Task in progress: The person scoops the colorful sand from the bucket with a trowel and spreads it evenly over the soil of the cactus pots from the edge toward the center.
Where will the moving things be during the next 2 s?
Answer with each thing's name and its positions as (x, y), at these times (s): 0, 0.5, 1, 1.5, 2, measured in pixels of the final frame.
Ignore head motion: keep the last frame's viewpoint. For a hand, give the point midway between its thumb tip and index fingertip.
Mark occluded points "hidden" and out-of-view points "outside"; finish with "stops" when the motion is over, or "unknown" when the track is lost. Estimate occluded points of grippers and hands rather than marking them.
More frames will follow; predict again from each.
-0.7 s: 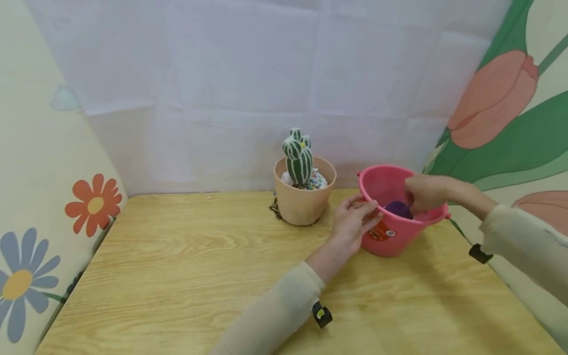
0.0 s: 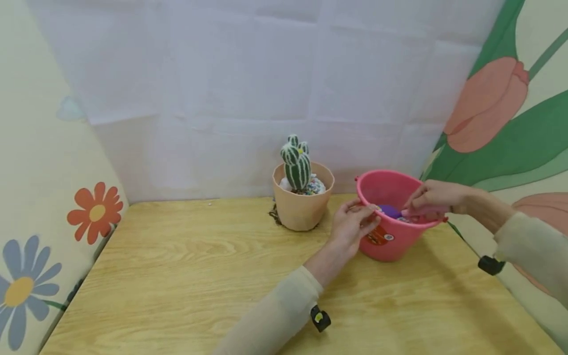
purple trowel with pink handle: (402, 214) (402, 204) (407, 203) stops
left hand: (349, 201) (348, 200) (348, 200) (334, 189) (289, 171)
right hand: (385, 213) (389, 204) (393, 202) stops

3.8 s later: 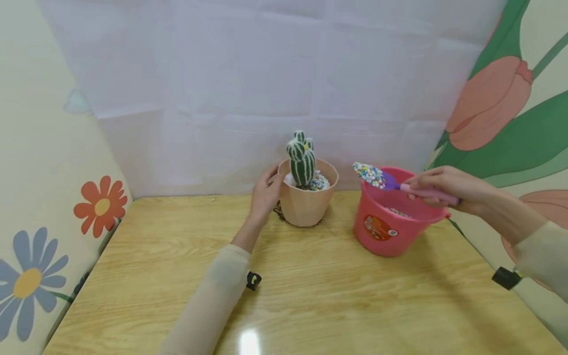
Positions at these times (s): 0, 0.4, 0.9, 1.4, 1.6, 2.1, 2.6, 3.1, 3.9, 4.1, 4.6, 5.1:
purple trowel with pink handle: (399, 186) (379, 184) (360, 185) (350, 187) (346, 186) (337, 188) (329, 189) (327, 189) (334, 185) (347, 186) (390, 185) (428, 192)
right hand: (386, 186) (367, 183) (346, 186) (338, 190) (335, 189) (327, 190) (318, 191) (315, 191) (325, 186) (338, 189) (376, 187) (409, 192)

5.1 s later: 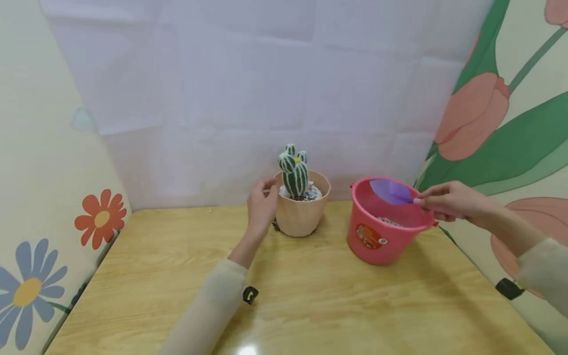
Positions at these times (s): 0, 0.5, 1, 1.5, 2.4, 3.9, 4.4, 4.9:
purple trowel with pink handle: (413, 200) (416, 204) (406, 204) (400, 207) (393, 212) (390, 215) stops
left hand: (260, 182) (307, 192) (332, 199) (340, 200) stops
right hand: (395, 200) (397, 203) (386, 202) (380, 205) (378, 212) (376, 218) stops

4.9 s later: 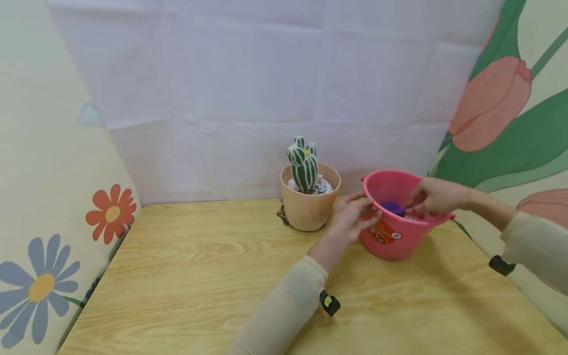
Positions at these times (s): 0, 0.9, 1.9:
purple trowel with pink handle: (405, 211) (411, 203) (415, 199)
right hand: (387, 212) (396, 201) (399, 197)

